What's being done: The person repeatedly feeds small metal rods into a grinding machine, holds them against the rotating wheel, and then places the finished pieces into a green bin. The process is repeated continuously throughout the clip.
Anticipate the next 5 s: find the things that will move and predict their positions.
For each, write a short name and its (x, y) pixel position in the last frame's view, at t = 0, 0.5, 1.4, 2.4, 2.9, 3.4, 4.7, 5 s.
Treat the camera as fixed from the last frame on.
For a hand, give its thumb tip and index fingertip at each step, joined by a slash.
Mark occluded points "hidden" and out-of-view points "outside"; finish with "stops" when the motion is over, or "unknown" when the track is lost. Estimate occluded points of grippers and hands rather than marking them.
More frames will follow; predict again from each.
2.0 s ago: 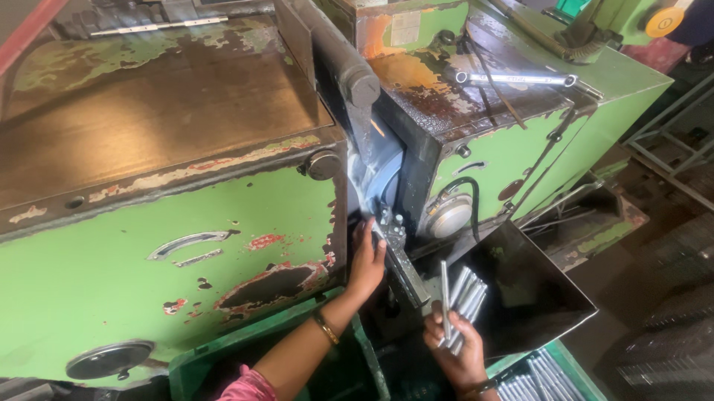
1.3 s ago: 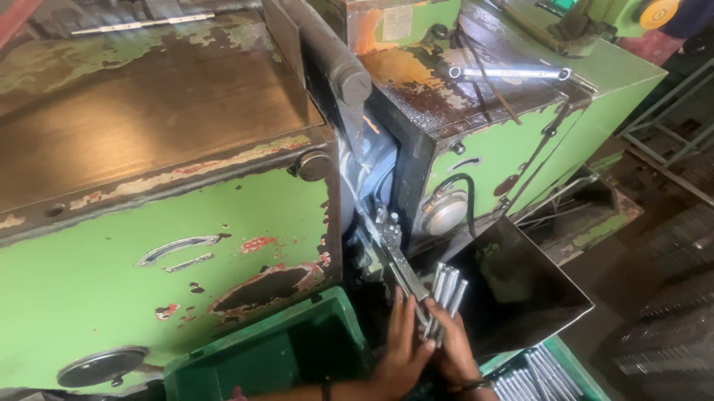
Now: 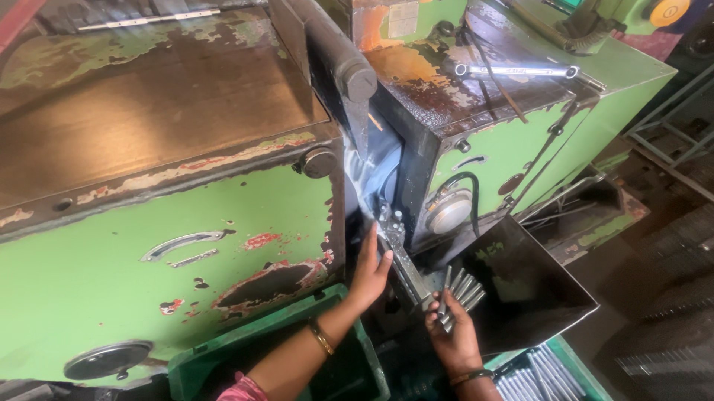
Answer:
steel rod: hidden hidden (389, 258) (373, 220) (372, 221) (371, 221) hidden hidden
left hand: (391, 252)/(374, 224) (384, 241)/(371, 218) (418, 306)/(392, 267) (393, 258)/(375, 225) (389, 248)/(372, 219) (387, 246)/(366, 218) (399, 269)/(375, 233) (396, 262)/(373, 229)
right hand: (449, 293)/(442, 291) (449, 293)/(442, 291) (442, 294)/(437, 284) (444, 296)/(440, 292) (444, 299)/(443, 290) (446, 308)/(438, 286) (447, 296)/(449, 285) (449, 299)/(452, 283)

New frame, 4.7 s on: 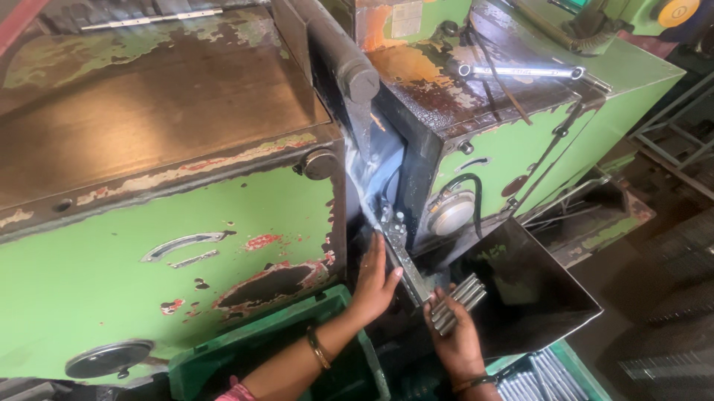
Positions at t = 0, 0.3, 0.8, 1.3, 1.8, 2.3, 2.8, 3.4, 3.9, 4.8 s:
bunch of steel rods: (457, 303) (460, 302) (462, 303) (465, 304) (449, 299) (451, 295) (452, 301) (451, 301) (453, 301) (444, 294)
steel rod: hidden hidden hidden hidden hidden (391, 258) (376, 228) (372, 218) (375, 221) hidden
left hand: (400, 269)/(377, 233) (397, 262)/(375, 229) (392, 253)/(375, 222) (385, 242)/(372, 217) (402, 289)/(383, 256) (420, 307)/(396, 266) (401, 270)/(383, 235) (393, 255)/(376, 223) (387, 243)/(374, 217) (433, 345)/(412, 296)
right hand: (448, 297)/(451, 286) (450, 300)/(454, 284) (452, 297)/(456, 287) (457, 296)/(456, 289) (439, 307)/(431, 296) (450, 291)/(440, 287) (451, 295)/(442, 288) (448, 294)/(441, 287) (447, 296)/(442, 287) (426, 306)/(426, 284)

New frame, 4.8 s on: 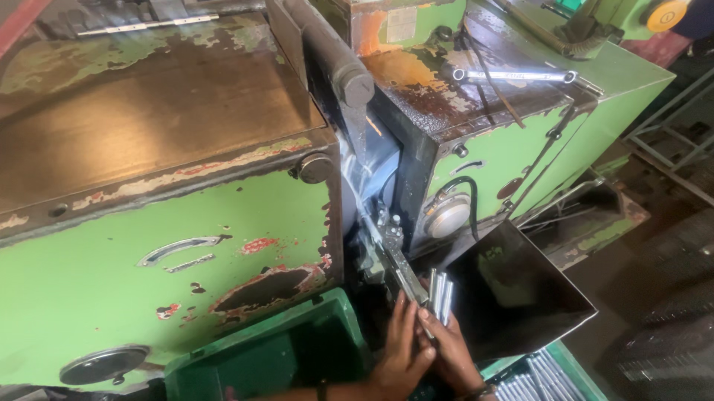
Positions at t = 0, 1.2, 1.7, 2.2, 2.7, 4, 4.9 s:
bunch of steel rods: (441, 299) (454, 306) (454, 308) (454, 296) (439, 295) (450, 306) (450, 299)
steel rod: (406, 290) (371, 225) (372, 227) (372, 226) hidden hidden hidden
steel rod: hidden hidden hidden hidden (406, 292) (370, 224) (371, 228)
left hand: (430, 350)/(409, 301) (392, 262)/(373, 228) (387, 252)/(371, 224) (382, 239)/(371, 219) (426, 334)/(399, 288) (392, 262)/(373, 228) (382, 242)/(371, 220)
right hand: (423, 311)/(422, 289) (449, 297)/(449, 285) (453, 296)/(445, 289) (451, 301)/(439, 298) (434, 300)/(423, 296) (448, 299)/(441, 291) (447, 303)/(434, 291)

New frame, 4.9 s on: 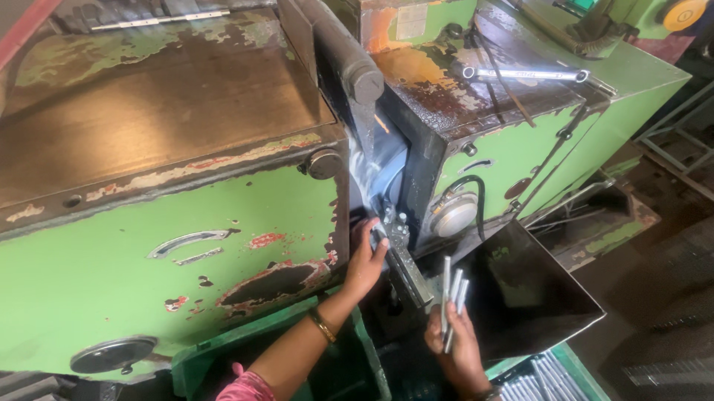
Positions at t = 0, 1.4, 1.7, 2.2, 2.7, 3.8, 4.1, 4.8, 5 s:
steel rod: hidden hidden hidden hidden hidden (382, 235) (379, 228) (376, 219) (377, 221)
left hand: (387, 240)/(376, 218) (402, 270)/(382, 232) (399, 262)/(381, 228) (393, 251)/(378, 221) (388, 241)/(378, 219) (406, 281)/(387, 245) (402, 269)/(384, 236) (395, 253)/(378, 223) (394, 249)/(377, 219)
right hand: (451, 302)/(439, 290) (450, 303)/(450, 285) (456, 302)/(458, 285) (464, 300)/(454, 298) (463, 299)/(450, 293) (455, 297)/(444, 284) (453, 302)/(446, 286) (459, 297)/(455, 284) (464, 297)/(453, 285)

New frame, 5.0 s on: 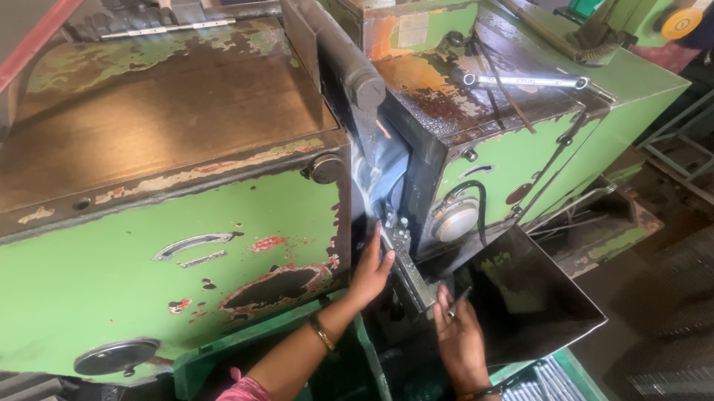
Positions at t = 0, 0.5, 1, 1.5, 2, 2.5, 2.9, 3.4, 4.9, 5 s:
bunch of steel rods: (459, 303) (456, 299) (421, 290) (396, 269) (382, 240) (375, 226) (374, 224) (374, 224) hidden hidden
left hand: (394, 252)/(377, 223) (387, 243)/(376, 221) (414, 311)/(395, 275) (423, 317)/(398, 277) (402, 272)/(381, 240) (395, 259)/(377, 227) (392, 249)/(374, 220) (386, 239)/(376, 218) (300, 302)/(306, 273) (313, 309)/(321, 282)
right hand: (464, 300)/(453, 289) (465, 301)/(453, 302) (433, 316)/(432, 287) (456, 301)/(448, 283) (462, 299)/(451, 284) (459, 299)/(448, 286) (459, 299)/(447, 284) (459, 297)/(445, 284) (523, 347)/(552, 324) (515, 354)/(544, 333)

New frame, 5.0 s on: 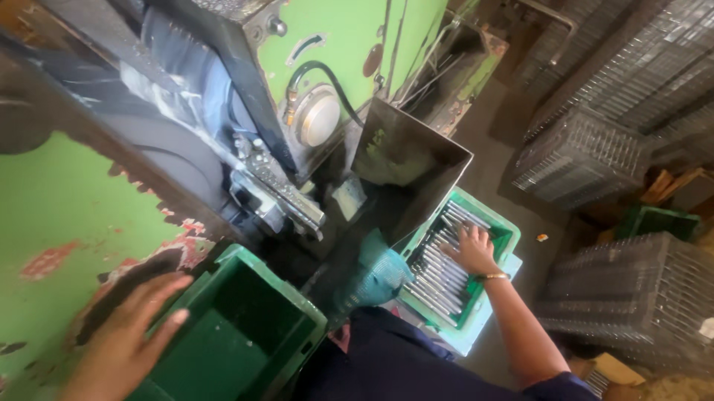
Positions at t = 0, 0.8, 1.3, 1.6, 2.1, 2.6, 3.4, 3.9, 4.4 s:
bunch of steel rods: hidden hidden (468, 273) (470, 271) (492, 275) (389, 230) (370, 229) (367, 237) (374, 237)
steel rod: hidden hidden hidden hidden hidden hidden (332, 241) (276, 196) (270, 187)
left hand: (184, 315)/(186, 280) (213, 333)/(219, 295) (214, 330)/(220, 292) (216, 326)/(222, 293) (214, 329)/(221, 297) (254, 298)/(262, 268) (366, 289)/(329, 252) (316, 228)/(282, 203) (288, 201)/(268, 183)
right hand: (440, 251)/(460, 221) (446, 295)/(464, 254) (453, 294)/(466, 262) (461, 293)/(470, 272) (465, 277)/(472, 265) (385, 243)/(366, 229) (355, 245)/(348, 247) (359, 238)/(355, 240) (365, 236)/(360, 229)

